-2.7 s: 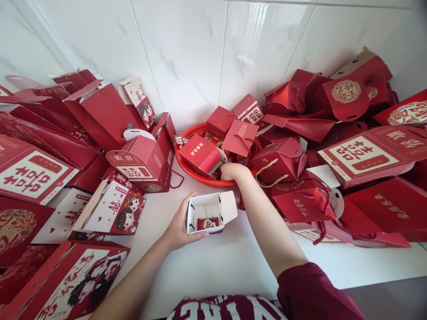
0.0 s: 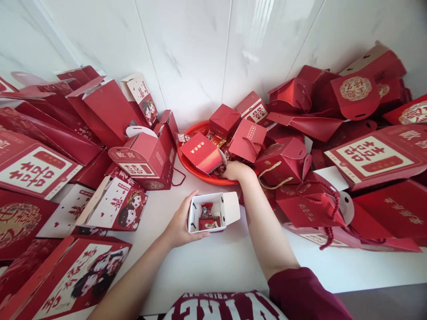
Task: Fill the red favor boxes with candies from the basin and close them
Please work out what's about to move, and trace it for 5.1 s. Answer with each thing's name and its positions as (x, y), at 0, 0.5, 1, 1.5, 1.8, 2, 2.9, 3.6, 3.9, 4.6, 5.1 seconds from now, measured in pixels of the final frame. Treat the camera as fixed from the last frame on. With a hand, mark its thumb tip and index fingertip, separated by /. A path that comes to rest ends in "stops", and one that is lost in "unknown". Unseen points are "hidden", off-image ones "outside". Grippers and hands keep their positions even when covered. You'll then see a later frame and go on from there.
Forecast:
small red favor box with cord handle: (207, 213) (207, 215) (211, 216) (212, 219) (211, 217) (211, 219) (202, 229) stops
red jujube snack packet: hidden (230, 160) (213, 217) (213, 220) (213, 219) (213, 218) (211, 182) (209, 184) (208, 184) (206, 190) (201, 199)
left hand: (207, 234)/(196, 191) (206, 235)/(196, 191) (199, 244)/(191, 189) (187, 212)/(195, 198) (183, 203)/(190, 190) (179, 197)/(187, 188) (200, 191)/(201, 194) (208, 194)/(214, 190) (209, 193)/(211, 196) (212, 202)/(211, 202) (207, 195)/(210, 189)
right hand: (220, 176)/(224, 168) (236, 168)/(234, 164) (225, 185)/(219, 184) (245, 204)/(244, 206) (248, 199)/(241, 199) (217, 207)/(206, 211) (221, 176)/(226, 177) (217, 172)/(219, 187) (217, 172)/(221, 188) (214, 175)/(221, 191) (207, 184)/(215, 195)

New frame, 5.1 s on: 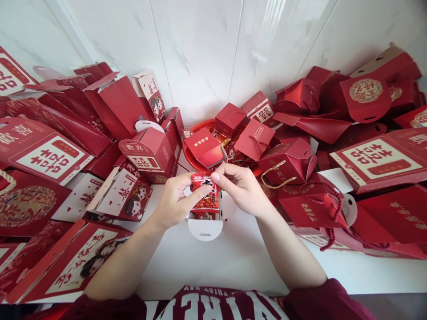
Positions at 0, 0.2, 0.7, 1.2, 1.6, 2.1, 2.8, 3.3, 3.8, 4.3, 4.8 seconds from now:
small red favor box with cord handle: (206, 220) (206, 220) (206, 220) (206, 220) (206, 220) (206, 220) (206, 220) (206, 220) (208, 209) (207, 214) (208, 213)
red jujube snack packet: (205, 191) (200, 185) (200, 186) (206, 176) (191, 197) (202, 189) (199, 181) (206, 213) (209, 211) hidden hidden
left hand: (211, 187)/(213, 182) (201, 177)/(207, 175) (196, 174)/(198, 186) (201, 175)/(194, 174) (192, 172)/(203, 189) (206, 182)/(210, 171) (203, 184)/(210, 180) (166, 163)/(161, 150) (183, 195)/(187, 186) (196, 206)/(200, 196) (217, 228)/(215, 201)
right hand: (211, 176)/(218, 188) (204, 188)/(209, 192) (195, 199)/(199, 204) (202, 185)/(207, 189) (213, 193)/(216, 194) (205, 183)/(208, 196) (206, 193)/(203, 191) (218, 210)/(213, 208) (243, 220)/(235, 202) (223, 221)/(223, 213) (218, 216)/(222, 215)

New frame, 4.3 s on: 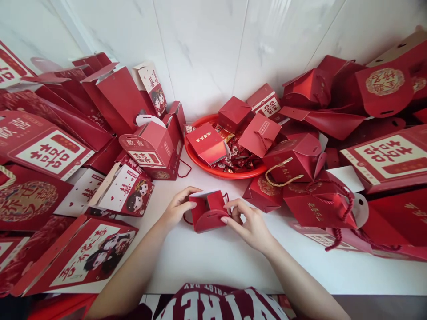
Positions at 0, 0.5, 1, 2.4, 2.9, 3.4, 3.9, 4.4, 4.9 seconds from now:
small red favor box with cord handle: (208, 211) (210, 210) (196, 207) (155, 188) stops
small red favor box with gold emblem: (207, 144) (207, 144) (207, 144) (207, 144) (207, 144) (207, 144) (209, 123) (217, 169) (225, 216)
left hand: (197, 203)/(202, 193) (219, 225)/(217, 198) (198, 218)/(195, 195) unknown
right hand: (225, 219)/(225, 210) (220, 213)/(224, 212) (225, 213)/(226, 222) unknown

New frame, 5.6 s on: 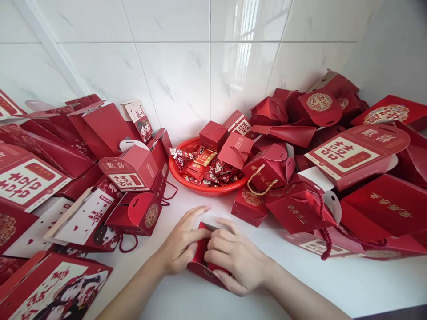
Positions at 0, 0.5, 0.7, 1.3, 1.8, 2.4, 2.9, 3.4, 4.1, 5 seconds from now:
small red favor box with gold emblem: (206, 253) (206, 237) (209, 238) (213, 234) (212, 221) (219, 233) (217, 231) (207, 221) (207, 216) (213, 223)
dark red wrapped candy: hidden hidden hidden hidden hidden hidden hidden hidden (206, 175) (207, 233)
left hand: (200, 246)/(216, 237) (191, 233)/(211, 232) (197, 243)/(212, 240) (203, 268)/(226, 247) (194, 225)/(204, 207) (217, 255)/(207, 205) (216, 263)/(197, 201) (206, 240)/(192, 196) (205, 233)/(191, 195) (209, 244)/(198, 201)
right hand: (215, 272)/(214, 268) (230, 234)/(216, 232) (231, 234)/(223, 238) (232, 228)/(225, 233) (225, 225)/(221, 218) (222, 267)/(217, 203) (217, 257)/(218, 206) (211, 217)/(204, 197) (205, 181)/(206, 176) (211, 181)/(209, 187)

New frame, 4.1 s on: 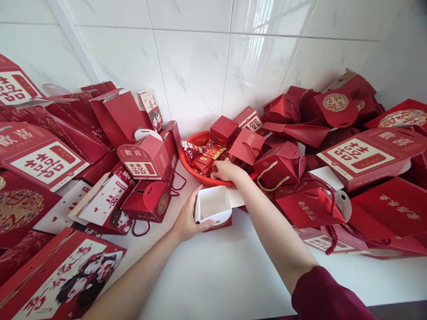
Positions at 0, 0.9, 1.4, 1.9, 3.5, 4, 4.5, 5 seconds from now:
small red favor box with gold emblem: (214, 207) (220, 213) (220, 213) (219, 211) (217, 209) stops
dark red wrapped candy: (215, 168) (216, 222) (212, 215) (211, 213) stops
left hand: (215, 222)/(201, 186) (218, 232)/(208, 192) (218, 232)/(208, 192) (218, 228)/(207, 190) stops
right hand: (213, 173)/(214, 170) (224, 173)/(221, 179) unknown

